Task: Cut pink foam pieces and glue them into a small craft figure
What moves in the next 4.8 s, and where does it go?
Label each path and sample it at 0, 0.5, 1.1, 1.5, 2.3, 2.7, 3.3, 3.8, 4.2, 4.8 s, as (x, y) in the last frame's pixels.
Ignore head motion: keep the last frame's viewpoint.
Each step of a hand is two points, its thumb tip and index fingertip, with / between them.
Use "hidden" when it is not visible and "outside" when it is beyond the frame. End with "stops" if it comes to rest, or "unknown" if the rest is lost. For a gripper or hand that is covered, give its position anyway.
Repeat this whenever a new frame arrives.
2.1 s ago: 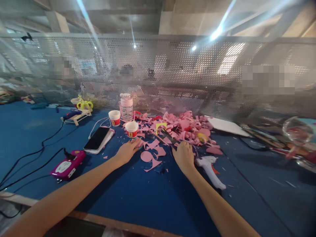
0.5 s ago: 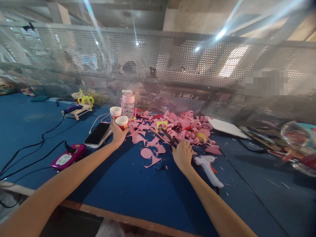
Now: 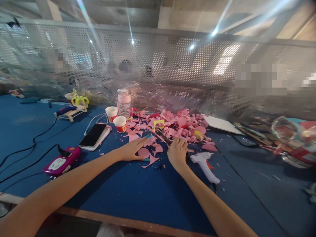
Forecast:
pink foam disc with upright stick: hidden hidden hidden hidden hidden (148, 126) (153, 136) (153, 136) (154, 137) (154, 139)
left hand: (145, 160)/(151, 140) (143, 150)/(152, 146) (143, 145)/(148, 135) (137, 128)/(140, 119) (132, 111)/(130, 108) (147, 118)/(147, 116) (156, 129)/(154, 126) (156, 130)/(154, 128) (156, 132)/(156, 132) (157, 134)/(159, 131)
right hand: (172, 145)/(175, 140) (171, 144)/(172, 141) (160, 143)/(159, 139) (143, 167)/(139, 150) (149, 154)/(147, 142) (171, 136)/(160, 135) (173, 134)/(157, 136) (177, 134)/(158, 136) (177, 134)/(161, 136) (171, 135)/(162, 138)

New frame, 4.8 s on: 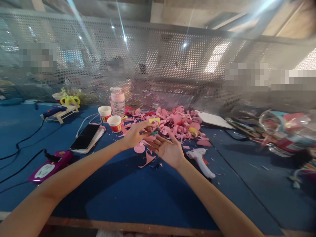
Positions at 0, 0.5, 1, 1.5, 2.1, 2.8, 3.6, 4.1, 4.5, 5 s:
pink foam disc with upright stick: (150, 138) (150, 139) (151, 140) (151, 141) (151, 141) (153, 144) hidden hidden hidden hidden
left hand: (152, 132)/(155, 129) (152, 132)/(154, 129) (153, 135)/(153, 135) (152, 137)/(154, 136) (152, 137)/(155, 136) (153, 141)/(157, 140) (126, 111)/(125, 110) (139, 114)/(143, 113) (137, 108)/(138, 108) (139, 107)/(138, 101)
right hand: (167, 132)/(157, 136) (155, 143)/(154, 139) (156, 140)/(154, 139) (155, 142)/(155, 139) (156, 141)/(154, 139) (154, 143)/(153, 141) (153, 143)/(151, 143) stops

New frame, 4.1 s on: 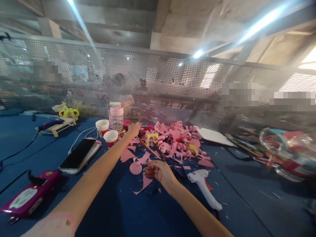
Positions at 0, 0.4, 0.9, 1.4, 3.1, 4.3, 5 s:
pink foam figure with frilly stem: hidden hidden (141, 111) (140, 103) hidden hidden hidden
left hand: (137, 128)/(141, 127) (135, 122)/(136, 122) (137, 122)/(136, 115) (136, 118)/(137, 111) unknown

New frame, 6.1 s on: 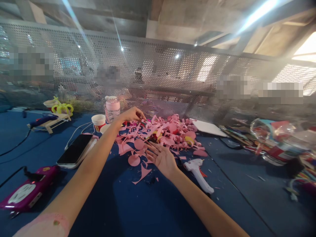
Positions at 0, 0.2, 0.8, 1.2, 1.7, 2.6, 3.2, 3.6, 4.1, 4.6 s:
left hand: (142, 123)/(145, 121) (141, 127)/(146, 126) (144, 133)/(159, 124) (156, 132)/(164, 126) (155, 122)/(159, 118) (141, 123)/(143, 120) (143, 124)/(147, 118) (143, 125)/(146, 117) (156, 131)/(154, 116) (162, 134)/(162, 124)
right hand: (158, 146)/(152, 143) (164, 141)/(158, 141) (155, 146)/(158, 143) (155, 148)/(157, 144) (159, 147)/(159, 144) (163, 147)/(155, 140) (162, 148)/(154, 140) (162, 147)/(155, 141) (160, 145)/(161, 138) (155, 147)/(153, 145)

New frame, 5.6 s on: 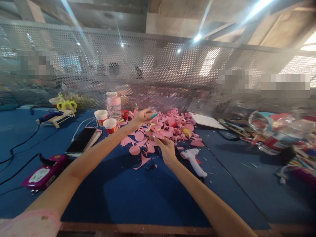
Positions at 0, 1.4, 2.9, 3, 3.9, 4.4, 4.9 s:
bunch of pink foam pieces: hidden (134, 136) (129, 144) (129, 144) (134, 136) (130, 133) (131, 138)
left hand: (156, 122)/(157, 113) (129, 141)/(140, 136) (130, 148)/(142, 142) (129, 148)/(141, 143) (140, 130)/(140, 131) (136, 127)/(136, 126) (138, 138)/(142, 130)
right hand: (154, 138)/(152, 137) (157, 138)/(160, 136) (154, 142)/(159, 141) (154, 142)/(159, 141) (162, 137)/(165, 137) stops

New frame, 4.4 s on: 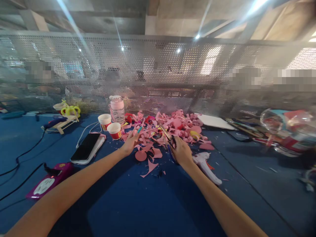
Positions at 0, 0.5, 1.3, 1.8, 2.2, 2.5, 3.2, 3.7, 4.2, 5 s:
dark-handled scissors: (170, 138) (170, 137) (168, 139) (168, 142) (168, 140) (167, 140) (167, 141) (167, 143) (164, 142) (164, 143)
bunch of pink foam pieces: (135, 138) (136, 143) (141, 142) stops
left hand: (141, 132)/(141, 130) (144, 143)/(147, 135) (143, 147)/(145, 146) (139, 146)/(137, 148) (135, 145)/(138, 146) (137, 146)/(138, 145) (137, 145)/(138, 146) (138, 148)/(134, 147) stops
right hand: (169, 142)/(171, 140) (169, 141)/(172, 141) (168, 143)/(173, 140) (166, 145)/(171, 138) (167, 145)/(171, 140) (166, 144)/(172, 141) (167, 144)/(171, 142) (169, 144)/(170, 144) (162, 145)/(167, 142) (164, 145)/(166, 145)

